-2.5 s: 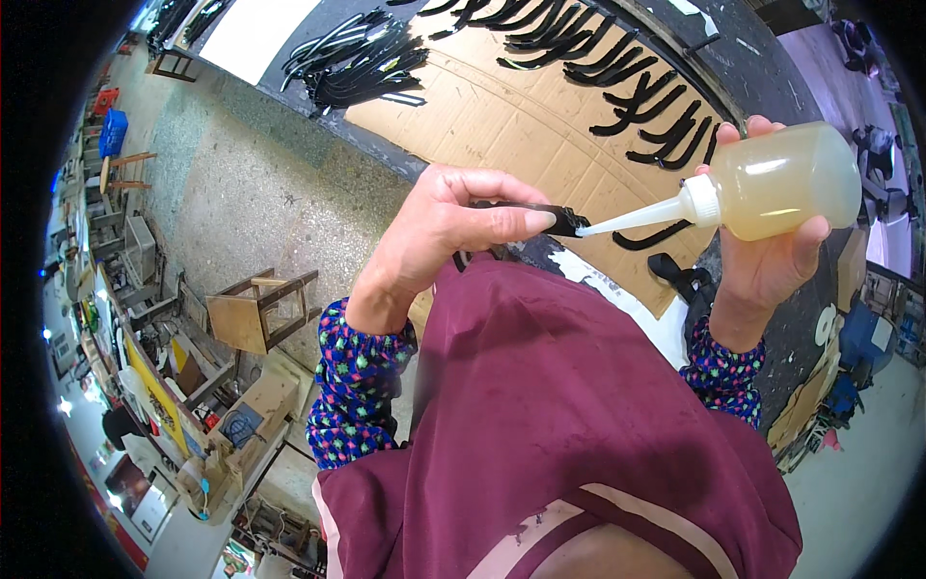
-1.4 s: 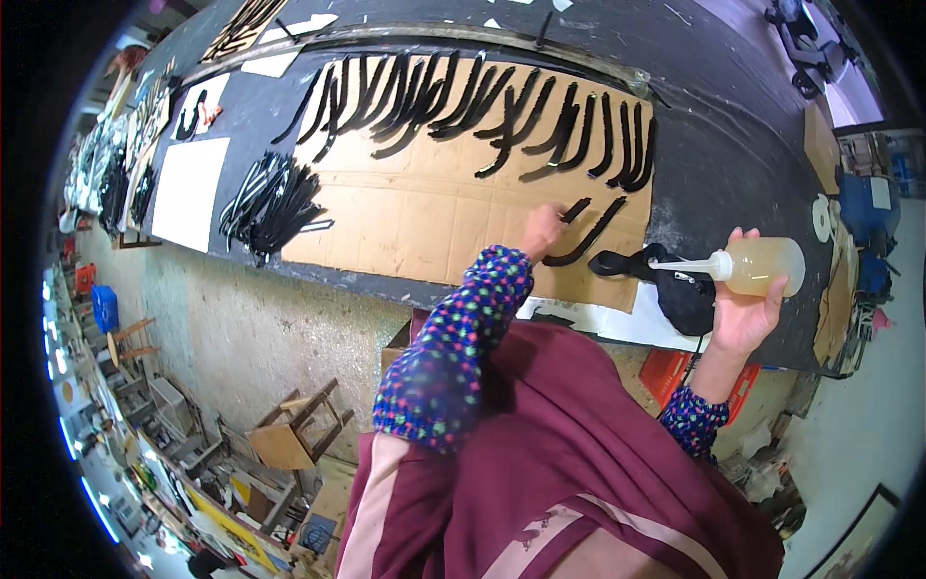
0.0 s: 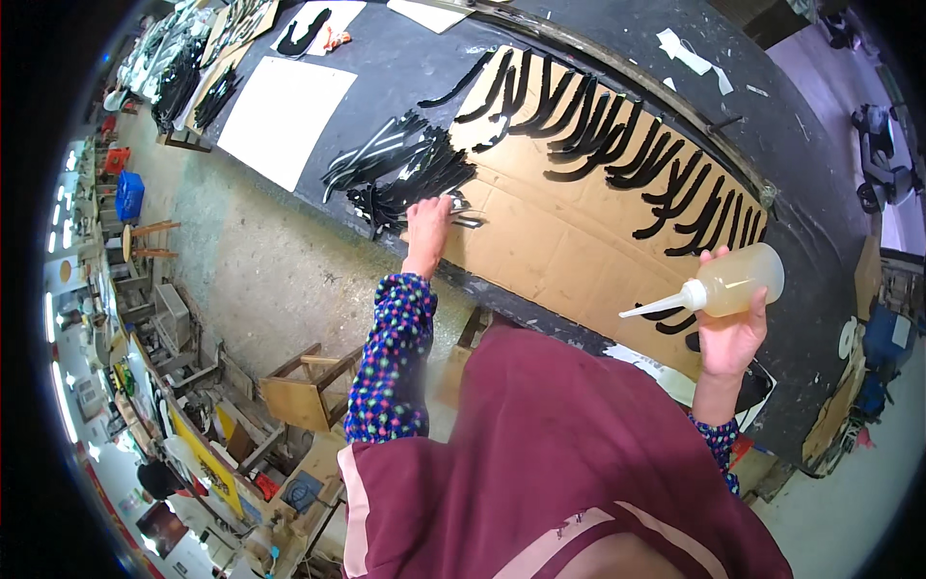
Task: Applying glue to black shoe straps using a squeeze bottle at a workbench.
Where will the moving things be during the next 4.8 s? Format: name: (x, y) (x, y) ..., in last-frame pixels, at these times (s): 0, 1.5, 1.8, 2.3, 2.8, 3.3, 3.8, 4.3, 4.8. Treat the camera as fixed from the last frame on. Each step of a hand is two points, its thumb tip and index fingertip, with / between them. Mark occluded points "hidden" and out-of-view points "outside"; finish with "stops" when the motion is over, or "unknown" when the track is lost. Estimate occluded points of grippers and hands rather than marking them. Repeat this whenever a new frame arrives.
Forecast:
translucent glue squeeze bottle: (735, 281) (805, 298) (810, 287) (805, 284) (800, 280) (795, 277) (794, 280) (787, 284) (788, 301)
black shoe strap: hidden (588, 323) (587, 318) (592, 330) (592, 330) (598, 322) (598, 316) (599, 309) (618, 274)
left hand: (452, 215)/(446, 207) (591, 318)/(594, 309) (589, 314)/(592, 303) (595, 328)/(599, 319) (594, 330)/(598, 317) (596, 320)/(600, 313) (595, 311)/(601, 304) (592, 302)/(601, 296) (601, 271)/(609, 272)
right hand: (765, 291)/(744, 251) (837, 350)/(821, 232) (843, 339)/(825, 226) unknown

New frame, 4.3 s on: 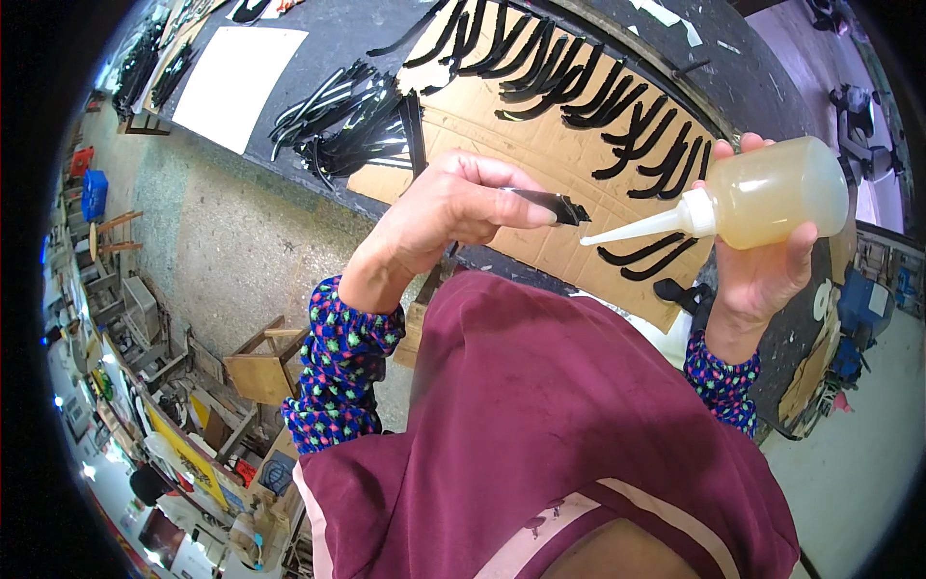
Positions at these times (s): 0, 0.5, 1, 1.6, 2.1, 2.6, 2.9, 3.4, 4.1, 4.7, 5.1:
translucent glue squeeze bottle: (767, 194) (767, 225) (783, 312) (773, 276) (743, 221) (716, 206) (743, 192) (771, 170) (764, 168) (770, 168) (762, 169)
black shoe strap: (534, 200) (575, 179) (634, 226) (624, 239) stops
black shoe strap: hidden hidden hidden hidden (426, 123) (494, 191) (510, 212) (505, 223) (503, 239) (519, 247) (521, 249)
left hand: (535, 214)/(547, 209) (550, 190)/(560, 194) (621, 229)/(625, 222) (479, 148)/(465, 140) (431, 142)/(420, 141) (492, 200)/(487, 192) (534, 203)/(542, 179) (528, 229)/(539, 238) (517, 252)/(527, 251) (521, 263)/(530, 260) (531, 267)/(542, 265)
right hand: (819, 236)/(783, 139) (802, 253)/(782, 189) (801, 325)/(796, 296) (792, 287)/(781, 259) (775, 231)/(752, 197) (754, 212)/(725, 172) (792, 208)/(752, 151) (826, 204)/(781, 117) (823, 210)/(771, 104) stops

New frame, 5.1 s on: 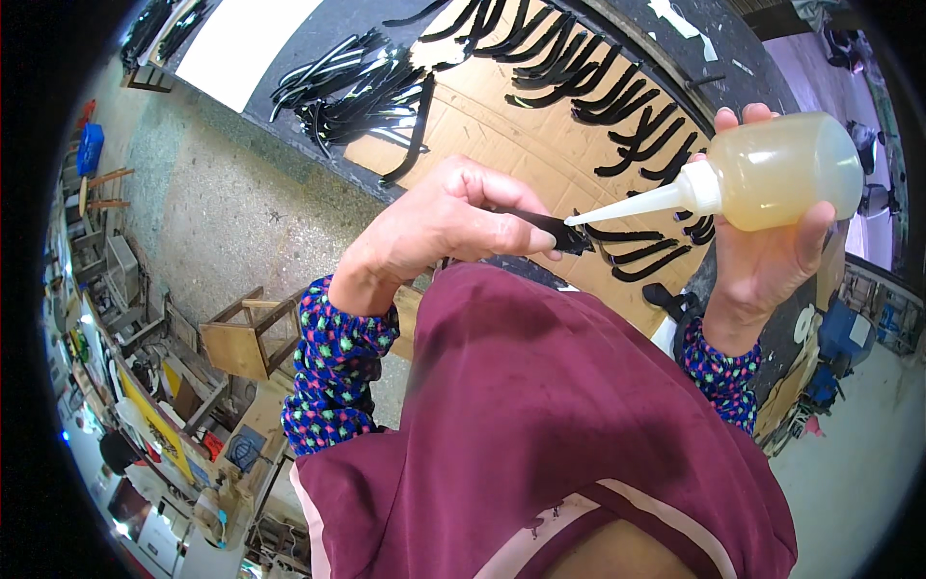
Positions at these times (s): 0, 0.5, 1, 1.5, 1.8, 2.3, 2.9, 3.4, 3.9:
translucent glue squeeze bottle: (776, 172) (774, 172) (773, 179) (772, 183) stops
right hand: (835, 216)/(786, 112) (831, 217)/(787, 115) (833, 222)/(784, 121) (829, 226)/(783, 127) (829, 226)/(783, 128) stops

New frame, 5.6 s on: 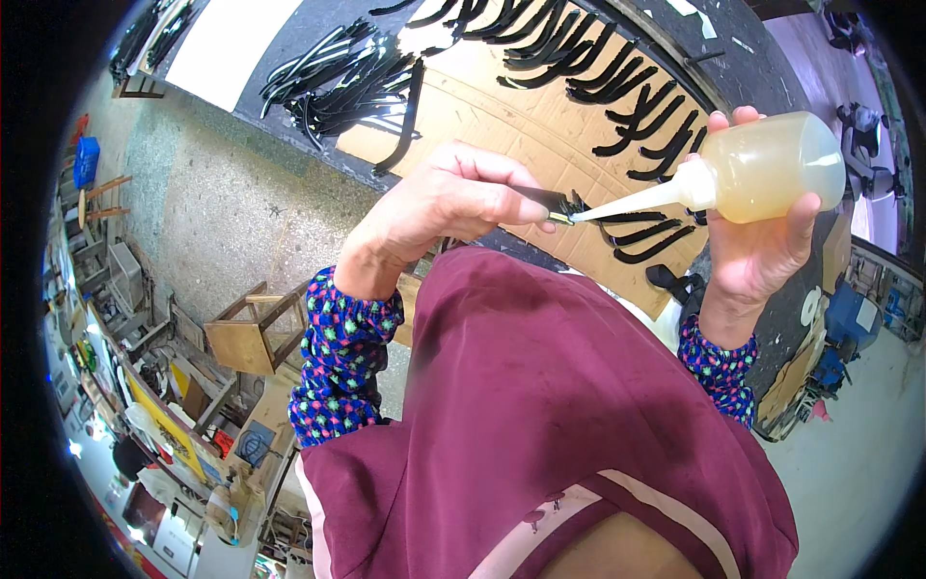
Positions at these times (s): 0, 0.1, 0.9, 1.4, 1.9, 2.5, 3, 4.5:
translucent glue squeeze bottle: (764, 168) (763, 170) (757, 177) (774, 267) (771, 274) (749, 235) (746, 226) (787, 128)
black shoe strap: (531, 197) (530, 198) (532, 199) (541, 186) (584, 184) stops
black shoe strap: (411, 117) (411, 117) (411, 117) (411, 117) (411, 117) (411, 117) (411, 117) (464, 110)
left hand: (530, 209)/(542, 213) (527, 207)/(538, 212) (541, 207)/(550, 214) (576, 179)/(588, 172) (625, 193)/(633, 176) unknown
right hand: (819, 204)/(775, 116) (817, 203)/(773, 116) (803, 205)/(763, 131) (794, 281)/(785, 250) (789, 287)/(779, 257) (771, 245)/(757, 210) (768, 239)/(753, 200) (852, 187)/(802, 81)

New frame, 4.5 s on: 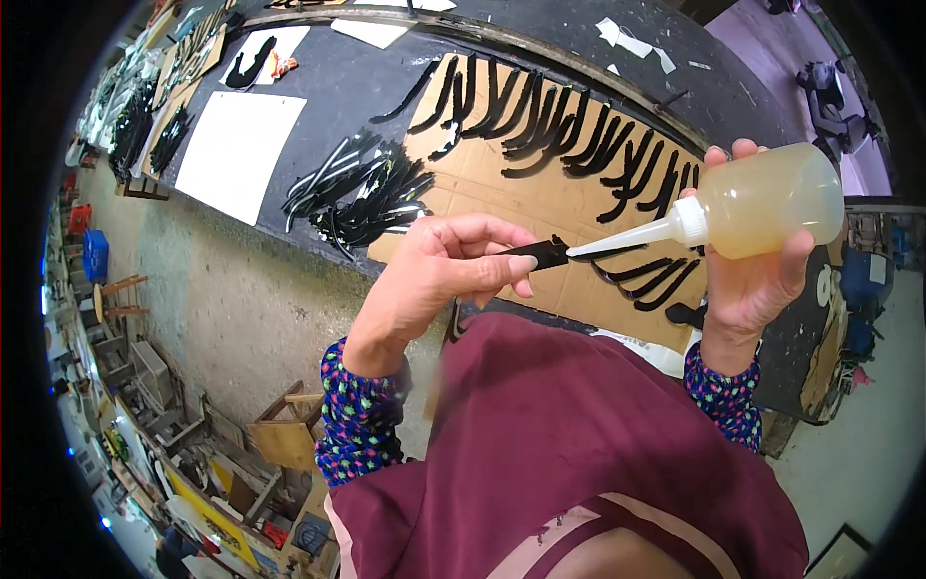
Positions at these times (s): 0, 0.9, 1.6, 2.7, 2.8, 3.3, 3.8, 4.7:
translucent glue squeeze bottle: (761, 203) (757, 224) (749, 217) (743, 216) (742, 216) (742, 223) (738, 227) (769, 276)
black shoe strap: (521, 256) (520, 285) (529, 303) (537, 291) (537, 290) (536, 289) (534, 287) (547, 234)
left hand: (525, 260)/(531, 248) (517, 277)/(528, 267) (527, 296)/(538, 282) (527, 284)/(541, 274) (527, 283)/(541, 273) (526, 279)/(540, 272) (523, 273)/(537, 264) (580, 212)/(578, 201)
right hand: (815, 243)/(769, 145) (805, 271)/(760, 161) (803, 260)/(751, 151) (795, 256)/(742, 153) (794, 256)/(741, 154) (791, 261)/(746, 161) (785, 265)/(738, 168) (794, 287)/(779, 250)

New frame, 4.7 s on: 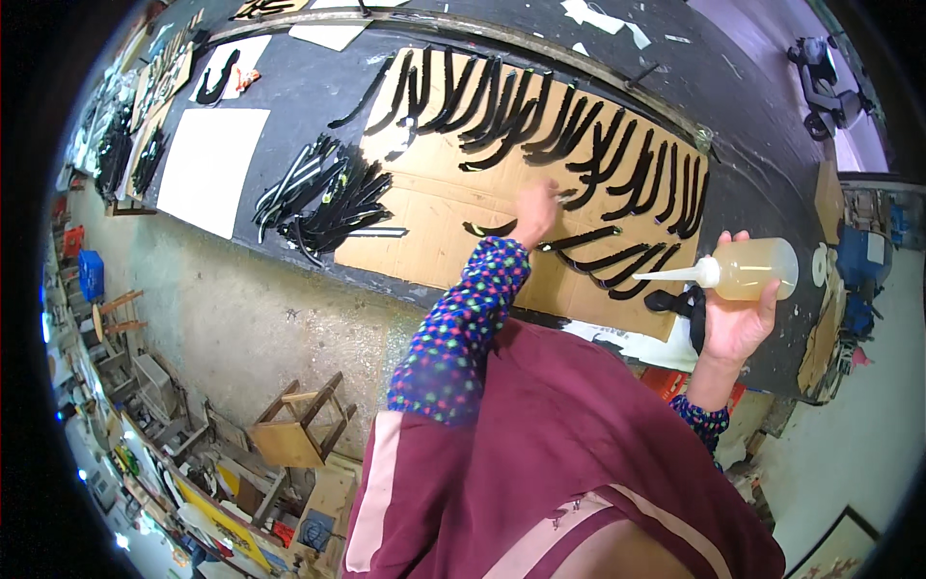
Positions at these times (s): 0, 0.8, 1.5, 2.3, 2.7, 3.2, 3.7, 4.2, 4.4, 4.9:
translucent glue squeeze bottle: (750, 269) (698, 219) (662, 215) (416, 191) (465, 177) (483, 249) (486, 256) (520, 222) (519, 213) (522, 203)
black shoe strap: hidden (377, 241) (372, 214) (262, 331) (310, 342) (341, 369) (348, 370) (356, 367) stops
black shoe strap: hidden hidden (398, 233) (352, 303) (325, 351) (325, 351) hidden hidden hidden hidden
left hand: (550, 199)/(548, 187) (393, 240)/(392, 232) (378, 204)/(387, 211) (247, 315)/(259, 305) (310, 342)/(319, 325) (346, 375)/(357, 361) (347, 377)/(361, 364) (355, 375)/(368, 361) (360, 378)/(371, 362) (363, 376)/(375, 360)
right hand: (777, 283)/(762, 240) (735, 226)/(704, 183) (732, 240)/(674, 149) (424, 166)/(406, 166) (508, 153)/(450, 126) (554, 348)/(459, 109) (565, 357)/(459, 130) (635, 299)/(504, 96) (620, 281)/(502, 93) (609, 253)/(506, 95)

